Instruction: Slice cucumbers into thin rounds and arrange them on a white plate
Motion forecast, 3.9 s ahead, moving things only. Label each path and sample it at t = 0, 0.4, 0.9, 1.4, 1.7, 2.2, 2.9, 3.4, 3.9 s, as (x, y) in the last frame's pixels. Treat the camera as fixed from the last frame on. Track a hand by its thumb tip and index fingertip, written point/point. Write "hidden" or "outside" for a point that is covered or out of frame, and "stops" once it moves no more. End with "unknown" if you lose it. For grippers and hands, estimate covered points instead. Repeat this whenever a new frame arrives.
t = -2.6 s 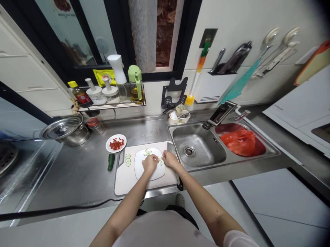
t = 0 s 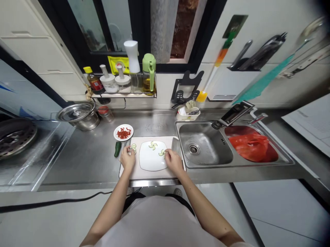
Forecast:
thin cucumber slice: (134, 152) (134, 152) (133, 152) (136, 151) (143, 152) (148, 150) (150, 156) (151, 156) (152, 158)
left hand: (132, 150)/(130, 146) (132, 154)/(130, 153) (133, 153)/(131, 152) (135, 150)/(135, 149) (142, 151)/(141, 149) (142, 146)/(146, 155) (150, 155)/(149, 159) (151, 155)/(150, 157) (152, 157)/(149, 153)
right hand: (167, 154)/(164, 152) (161, 165)/(158, 164) (163, 163)/(160, 162) (162, 158)/(159, 157) (152, 151)/(151, 149) (152, 150)/(149, 150) (154, 157)/(152, 157) (153, 156)/(153, 159) (153, 157)/(154, 160)

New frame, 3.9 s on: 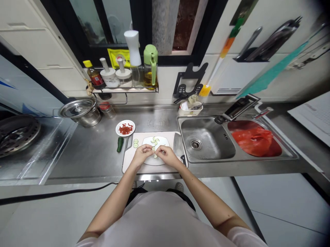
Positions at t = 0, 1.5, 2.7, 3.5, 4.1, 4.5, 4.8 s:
left hand: (155, 151)/(152, 148) (153, 159)/(157, 156) (153, 157)/(153, 156) (152, 157)/(153, 155) (134, 148)/(133, 146) (136, 146)/(133, 146) (137, 145)/(136, 145)
right hand: (156, 152)/(156, 155) (158, 158)/(157, 159) (157, 161)/(156, 161) (157, 160)/(156, 161) (158, 159)/(155, 157) (160, 157)/(158, 156) (161, 157)/(158, 156)

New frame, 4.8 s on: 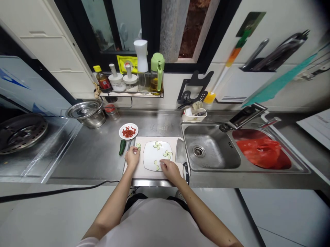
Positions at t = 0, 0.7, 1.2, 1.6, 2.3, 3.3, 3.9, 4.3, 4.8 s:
thin cucumber slice: (137, 149) (153, 152) (154, 151) (155, 153) (155, 152) (155, 154) (155, 158) (156, 161) (156, 163)
left hand: (139, 149)/(138, 149) (154, 153)/(152, 151) (152, 148)/(155, 157) (154, 152)/(154, 156) (156, 154)/(153, 155) (155, 153)/(153, 154) (154, 159)/(153, 156) (154, 162)/(154, 162) (155, 164)/(155, 164)
right hand: (162, 163)/(159, 161) (156, 152)/(153, 150) (158, 153)/(155, 151) (158, 154)/(155, 153) (157, 154)/(157, 157) (158, 154)/(156, 155) (156, 157)/(156, 158) (157, 160)/(157, 160) (158, 162)/(157, 162)

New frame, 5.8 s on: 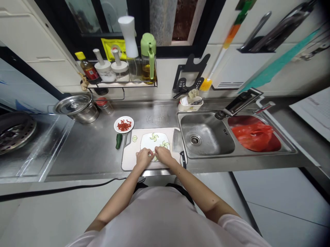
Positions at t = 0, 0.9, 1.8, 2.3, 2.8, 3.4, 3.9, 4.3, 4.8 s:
left hand: (153, 154)/(152, 155) (152, 154)/(152, 154) (153, 154)/(152, 155) (153, 154)/(152, 156) (153, 154)/(152, 155) (154, 152)/(154, 155) (153, 154)/(155, 156) (148, 151)/(151, 151) (136, 145)/(136, 143)

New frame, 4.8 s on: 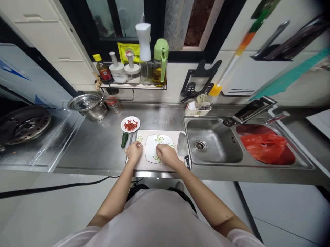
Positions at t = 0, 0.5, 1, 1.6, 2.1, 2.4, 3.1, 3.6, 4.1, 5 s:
thin cucumber slice: (140, 139) (140, 139) (146, 141) (155, 140) (156, 140) (157, 141) (153, 143) (150, 144) stops
left hand: (141, 145)/(140, 143) (140, 140)/(138, 139) (145, 140)/(145, 138) (155, 142)/(153, 138) (154, 138)/(156, 146) (156, 141)/(155, 146) (153, 142)/(151, 144) (150, 144)/(148, 146) (149, 144)/(148, 145) (149, 144)/(148, 142)
right hand: (159, 150)/(158, 150) (156, 152)/(155, 153) (159, 146)/(157, 145) (158, 142)/(157, 143) (159, 141)/(156, 141) (159, 142)/(156, 142) (155, 143)/(154, 144) (151, 146)/(152, 147) stops

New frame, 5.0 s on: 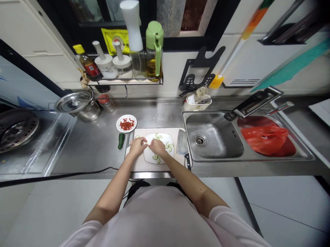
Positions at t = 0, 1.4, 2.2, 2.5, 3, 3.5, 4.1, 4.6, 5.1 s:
thin cucumber slice: (137, 137) (137, 137) (137, 137) (137, 137) (139, 138) (147, 140) (152, 140) (153, 142) (152, 143)
left hand: (148, 144)/(146, 142) (147, 145)/(147, 143) (135, 140)/(134, 138) (138, 138)/(135, 137) (137, 139)/(138, 137) (147, 140)/(145, 138) (147, 136)/(151, 147) (152, 141)/(150, 145) (152, 142)/(150, 143)
right hand: (151, 145)/(151, 146) (150, 148)/(150, 148) (153, 146)/(153, 143) (160, 144)/(158, 142) (164, 146)/(162, 144) (159, 140)/(158, 138) (156, 140)/(153, 140) (155, 144)/(153, 143) (153, 142)/(153, 144)

